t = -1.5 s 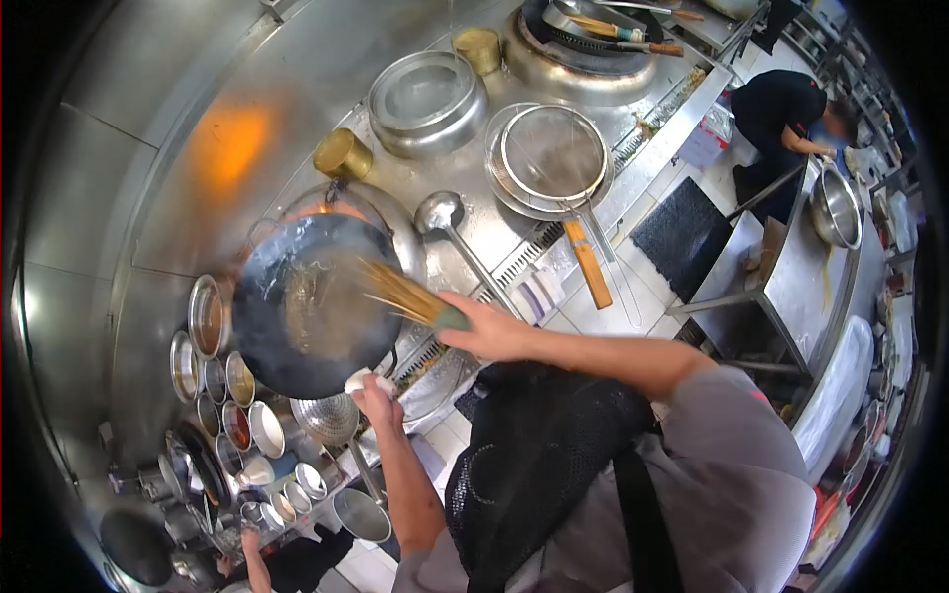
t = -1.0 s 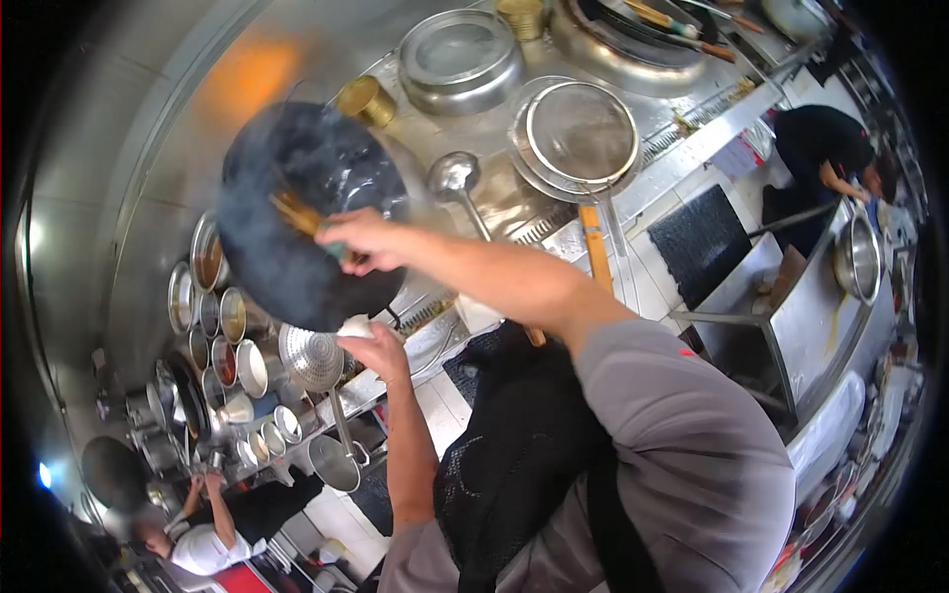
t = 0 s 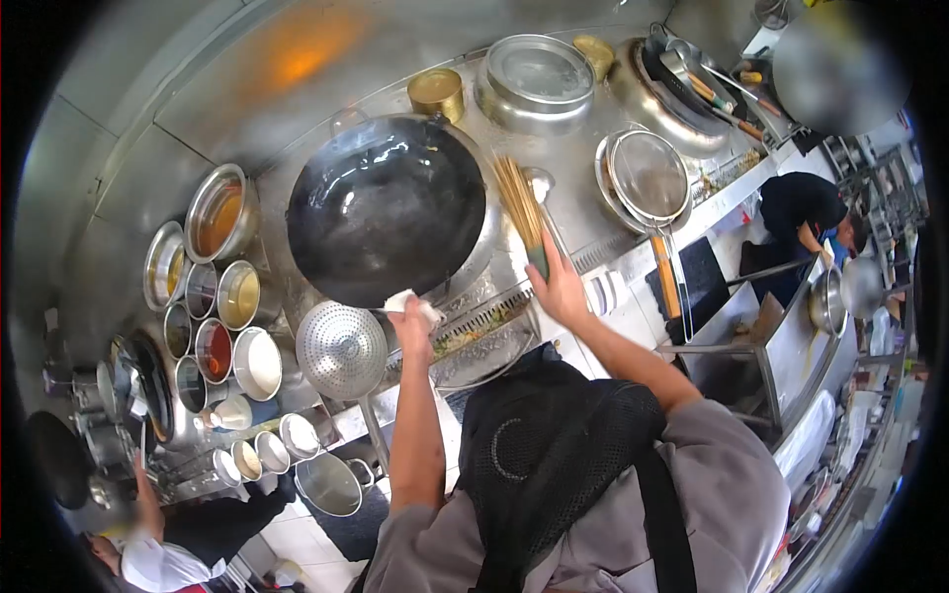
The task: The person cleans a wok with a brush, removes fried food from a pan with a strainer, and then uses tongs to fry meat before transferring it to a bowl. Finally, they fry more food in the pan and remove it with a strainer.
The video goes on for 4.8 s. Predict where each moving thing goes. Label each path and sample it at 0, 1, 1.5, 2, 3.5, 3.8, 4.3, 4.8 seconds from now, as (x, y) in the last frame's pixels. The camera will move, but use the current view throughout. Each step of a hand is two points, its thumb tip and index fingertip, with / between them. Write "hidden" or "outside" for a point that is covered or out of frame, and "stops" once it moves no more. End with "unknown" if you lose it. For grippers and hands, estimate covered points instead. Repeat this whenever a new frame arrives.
black wok: (385, 211) (408, 205) stops
bamboo wok brush: (523, 216) (541, 273) stops
small white cloth: (411, 307) (413, 387) stops
wire skimmer with wooden handle: (641, 190) (651, 187) (570, 115) (603, 133) (640, 166) (634, 156) (618, 132) (613, 128)
fine mesh strainer with metal handle: (649, 175) (659, 176) (664, 161) (655, 184) (660, 156) (665, 161) (657, 162) (652, 182)
fried meat pieces: hidden (633, 187) (633, 187) (634, 182) (654, 186) (656, 191) (683, 190) (668, 185)
left hand: (411, 292)/(408, 293) (683, 269)/(678, 270) (605, 246)/(592, 228) (601, 236)/(593, 213) (644, 246)/(636, 240) (639, 242)/(630, 231) (632, 239)/(627, 220) (623, 244)/(611, 224)
right hand: (530, 265)/(550, 225) (693, 278)/(689, 279) (724, 265)/(722, 262) (711, 251)/(713, 263) (720, 281)/(718, 276) (715, 287)/(711, 286) (748, 260)/(744, 248) (736, 235)/(739, 242)

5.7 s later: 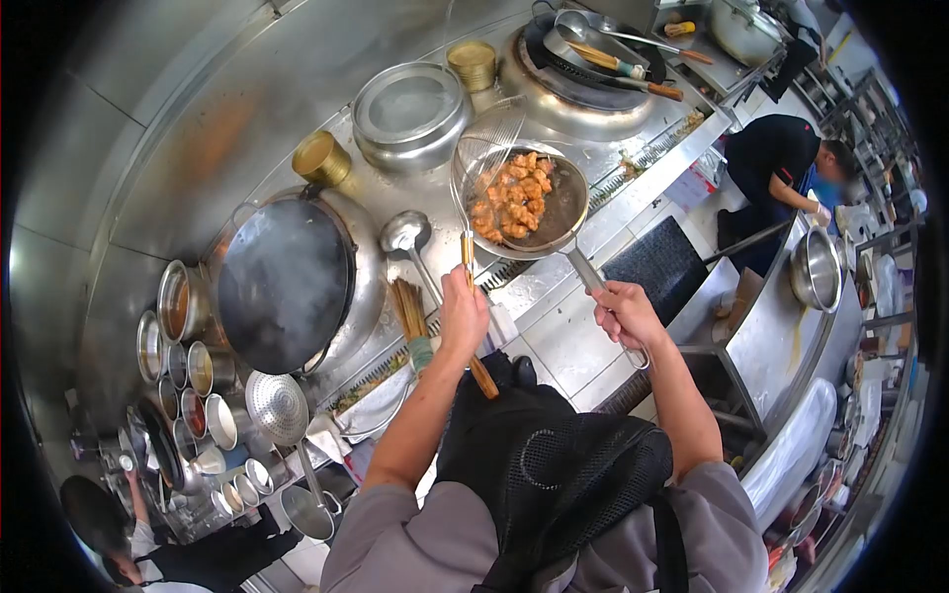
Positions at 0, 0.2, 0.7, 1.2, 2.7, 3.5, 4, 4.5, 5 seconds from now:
wire skimmer with wooden handle: (486, 166) (495, 187) (495, 199) (482, 194) (457, 148) (521, 199) stops
fine mesh strainer with metal handle: (528, 200) (545, 200) (525, 172) (520, 169) (547, 166) (531, 178) (518, 184) stops
fried meat pieces: (513, 197) (531, 196) (496, 204) (481, 209) (521, 217) hidden hidden hidden hidden
left hand: (475, 286)/(462, 262) (494, 295)/(483, 277) (505, 292)/(498, 288) (480, 299)/(471, 290) (460, 286)/(445, 264) (551, 305)/(538, 297) (404, 427)/(405, 419) (379, 568)/(380, 565) (407, 585)/(402, 585)
right hand: (596, 287)/(590, 296) (603, 296)/(600, 307) (593, 308)/(596, 304) (599, 323)/(602, 315) (615, 307)/(615, 299) (589, 291)/(584, 302) (515, 305)/(510, 279) (384, 379)/(374, 362) (376, 368)/(368, 354)

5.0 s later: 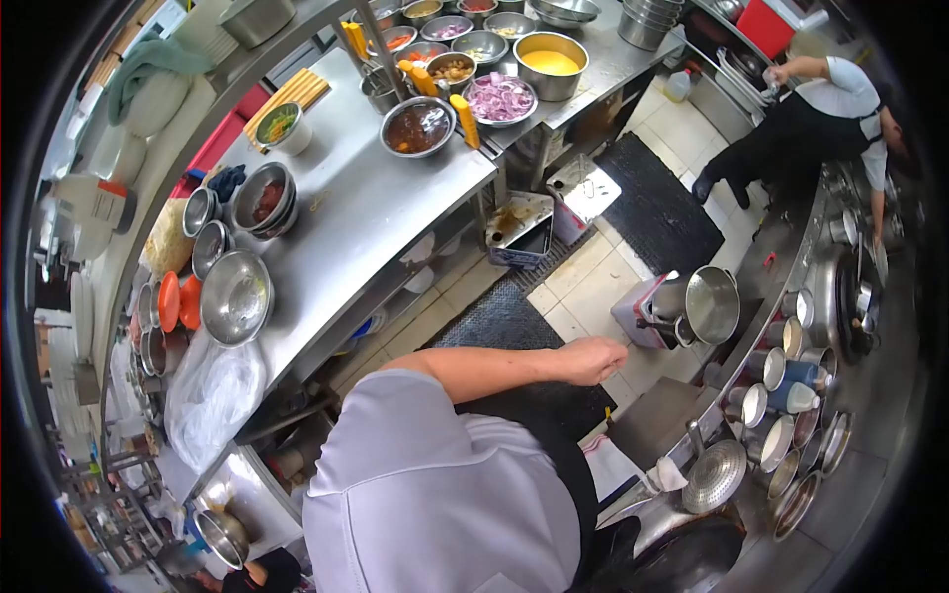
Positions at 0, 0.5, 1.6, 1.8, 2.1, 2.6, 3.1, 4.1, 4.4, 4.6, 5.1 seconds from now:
bamboo wok brush: (573, 565) (573, 565) (573, 565) (573, 565) (573, 565) (574, 565) (567, 587) (694, 573) (658, 571) (673, 579) (698, 568)
small white cloth: (666, 474) (666, 474) (666, 474) (666, 474) (666, 477) (666, 480) (694, 521) (658, 544) stops
left hand: (609, 363)/(616, 359) (636, 428)/(640, 423) outside outside (696, 580)/(707, 587) (658, 479)/(677, 471) (705, 522)/(697, 524) (657, 554)/(658, 551) stops
right hand: (610, 532)/(615, 537) outside outside outside outside (575, 557)/(570, 574) (555, 579)/outside (683, 570)/(683, 579) (640, 589)/(649, 584) (659, 584)/(665, 586) (691, 567)/(689, 572)

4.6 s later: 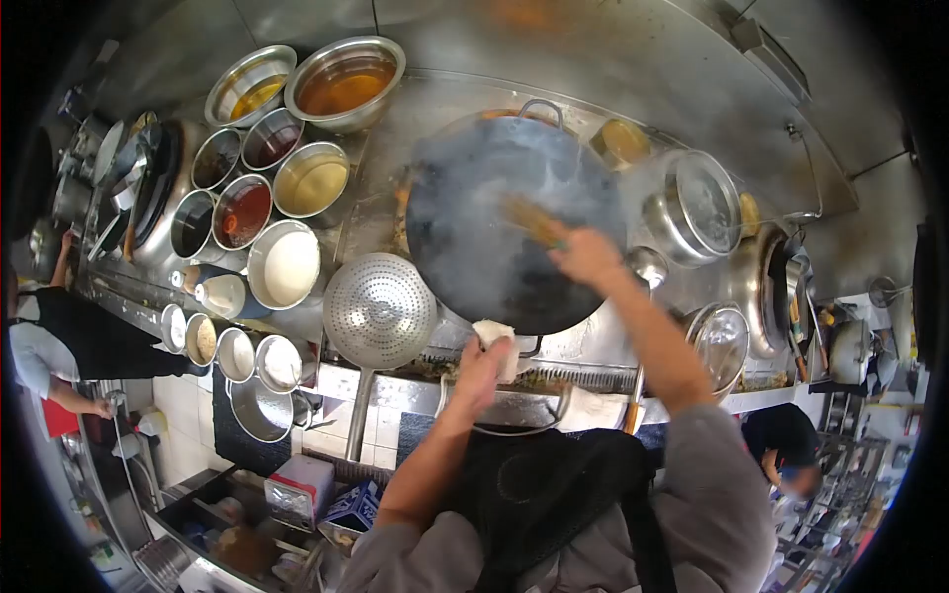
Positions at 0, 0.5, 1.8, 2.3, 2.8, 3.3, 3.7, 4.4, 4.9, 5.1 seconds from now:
black wok: (515, 225) (514, 225) (559, 228) (591, 223) (518, 228) (517, 222) (579, 237) (512, 223) (519, 223) (519, 223)
bamboo wok brush: (540, 227) (502, 205) (623, 265) (553, 348) (711, 269) (621, 386) (563, 334) (489, 286) (626, 226) (657, 281)
small white cloth: (497, 344) (498, 346) (561, 398) (537, 370) (483, 341) (487, 353) (497, 365) (486, 337) (448, 366) (420, 405)
left hand: (506, 336)/(503, 326) (503, 337)/(503, 326) (560, 384)/(536, 371) (536, 369)/(524, 336) (493, 331)/(489, 323) (497, 345)/(486, 329) (511, 370)/(483, 342) (493, 321)/(479, 321) (460, 347)/(446, 339) (429, 404)/(414, 381)
right hand: (556, 254)/(555, 225) (507, 230)/(517, 206) (667, 296)/(646, 285) (590, 412)/(603, 373) (698, 329)/(735, 309) (620, 425)/(641, 401) (590, 383)/(584, 350) (518, 318)/(501, 280) (642, 270)/(659, 237) (648, 331)/(681, 316)

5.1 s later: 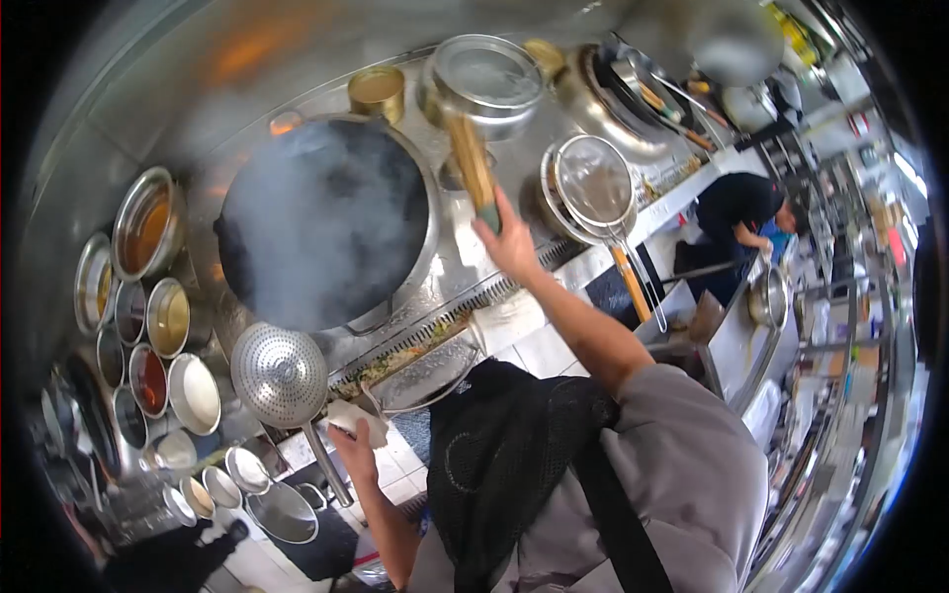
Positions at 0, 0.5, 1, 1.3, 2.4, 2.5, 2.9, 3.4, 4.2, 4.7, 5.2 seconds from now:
bamboo wok brush: (474, 170) (478, 282) stops
wire skimmer with wooden handle: (589, 191) (589, 191) (592, 189) (484, 172) (318, 214) stops
fine mesh strainer with metal handle: (595, 179) (595, 179) (590, 176) (482, 122) (347, 230) stops
stainless steel bowl: (584, 193) (584, 193) (584, 193) (584, 193) (576, 196) (579, 196) (578, 197) (569, 197) (477, 215) (463, 206) (434, 190)
fried meat pieces: hidden hidden hidden (591, 194) (591, 194) (589, 194) (583, 194) (573, 198) (441, 218) (391, 222) (336, 223)
left hand: (362, 417)/(341, 408) (427, 384)/(403, 371) (642, 279)/(631, 277) (528, 321)/(515, 314) (536, 231)/(523, 215) (557, 217)/(540, 206) (554, 216)/(545, 210) (556, 241)/(544, 239) (454, 286)/(441, 294) (422, 271)/(420, 275) (416, 258)/(415, 253)
right hand: (477, 219)/(502, 181) (604, 261)/(611, 239) (649, 292)/(647, 300) (599, 298)/(591, 297) (643, 213)/(643, 206) (635, 212)/(631, 205) (630, 208)/(627, 200) (635, 181)/(628, 172) (526, 137)/(527, 141) (481, 106)/(483, 105) (413, 87)/(416, 87)

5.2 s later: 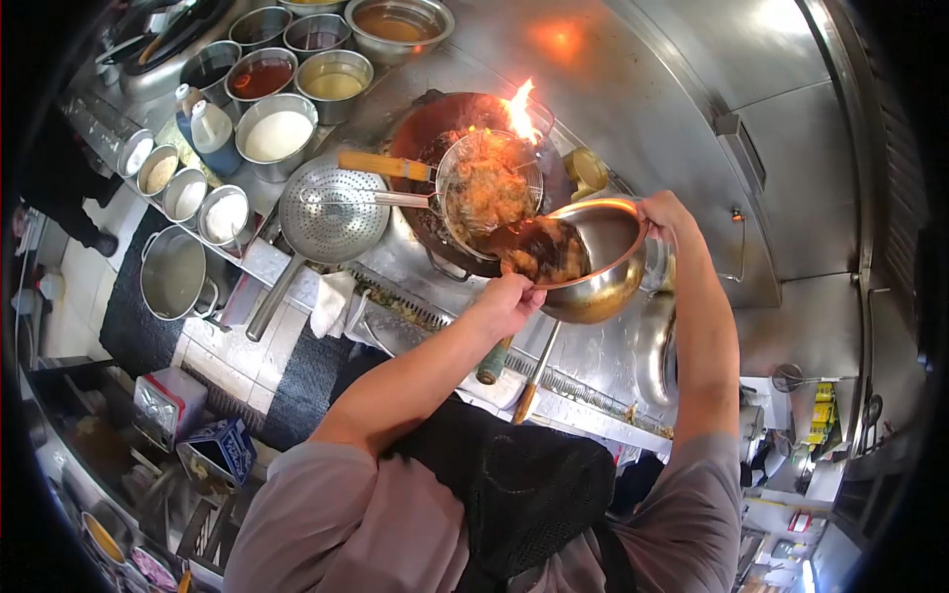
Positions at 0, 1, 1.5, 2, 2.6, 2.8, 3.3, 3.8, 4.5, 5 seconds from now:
wire skimmer with wooden handle: (486, 175) (486, 175) (486, 175) (486, 175) (477, 178) (483, 176) (488, 106) (455, 98) (619, 348) (619, 373)
fine mesh strainer with metal handle: (488, 205) (488, 205) (488, 205) (488, 205) (492, 207) (498, 206) (455, 155) (507, 152) (648, 338) (613, 355)
stainless steel bowl: (575, 261) (643, 277) (611, 359) stops
fried meat pieces: (501, 200) (497, 209) (497, 209) (497, 209) (497, 207) (501, 207) (514, 215) stops
left hand: (528, 278)/(532, 274) (586, 302)/(588, 300) (588, 350)/(586, 347) (360, 150)/(357, 118) (383, 207)/(388, 208) (395, 209)/(407, 201) (359, 184)/(390, 141) (368, 214)/(373, 182) (552, 395)/(555, 383) (509, 323)/(504, 333)
right hand: (639, 208)/(643, 210) (696, 241)/(701, 244) (628, 392)/(631, 388) (503, 337)/(485, 327) (403, 247)/(401, 257) (469, 269)/(473, 281) (476, 318)/(484, 323) (487, 339)/(491, 333) (580, 434)/(571, 434) (580, 440)/(566, 440)

